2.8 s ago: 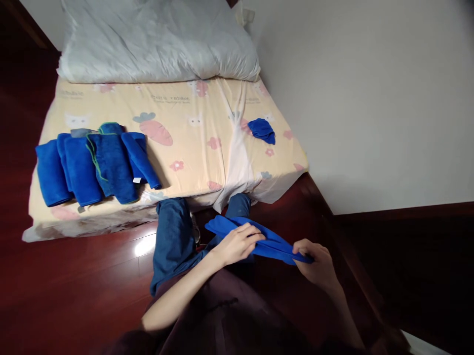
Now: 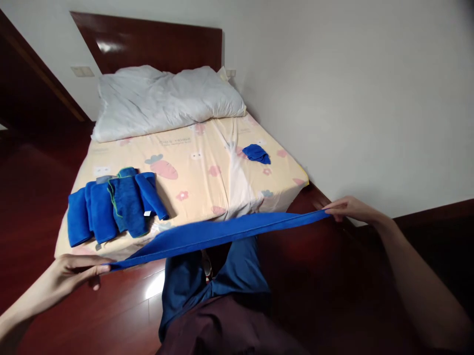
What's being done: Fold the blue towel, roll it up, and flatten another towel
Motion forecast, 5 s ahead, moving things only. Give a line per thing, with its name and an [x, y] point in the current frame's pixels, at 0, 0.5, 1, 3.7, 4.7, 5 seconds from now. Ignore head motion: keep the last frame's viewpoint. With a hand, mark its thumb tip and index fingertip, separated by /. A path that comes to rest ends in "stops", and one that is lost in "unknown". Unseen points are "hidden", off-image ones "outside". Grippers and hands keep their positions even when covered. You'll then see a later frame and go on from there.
long blue towel with white tag: [221, 232] [223, 210] [225, 152] [217, 189] stops
left hand: [107, 266]/[112, 269] [145, 185]/[143, 187] [148, 165]/[146, 162] [197, 178]/[191, 173] [192, 178]/[183, 174] [196, 179]/[187, 174]
right hand: [325, 211]/[322, 211] [299, 163]/[299, 161] [296, 145]/[297, 142] [256, 159]/[255, 155] [256, 168]/[256, 161] [248, 169]/[249, 164]

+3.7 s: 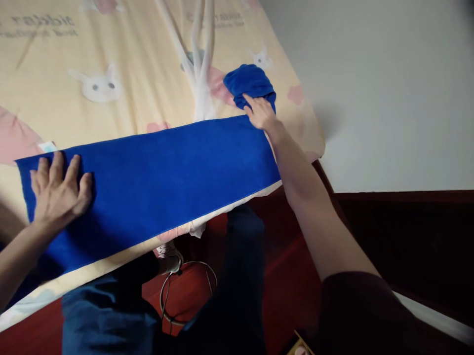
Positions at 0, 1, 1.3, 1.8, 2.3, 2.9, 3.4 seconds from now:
long blue towel with white tag: [163, 184] [159, 182] [164, 181] [171, 180] [178, 188] stops
crumpled blue towel: [250, 86] [263, 82] stops
left hand: [91, 175]/[78, 153] [72, 176]/[46, 156] [93, 171]/[68, 155] [122, 229]/[90, 210] [124, 318]/[104, 297] [123, 347]/[106, 324] [123, 347]/[106, 322]
right hand: [244, 108]/[244, 97] [244, 130]/[245, 114] [229, 134]/[231, 120] [248, 166]/[247, 150] [234, 223]/[226, 207] [202, 247]/[199, 225] [186, 244]/[188, 220]

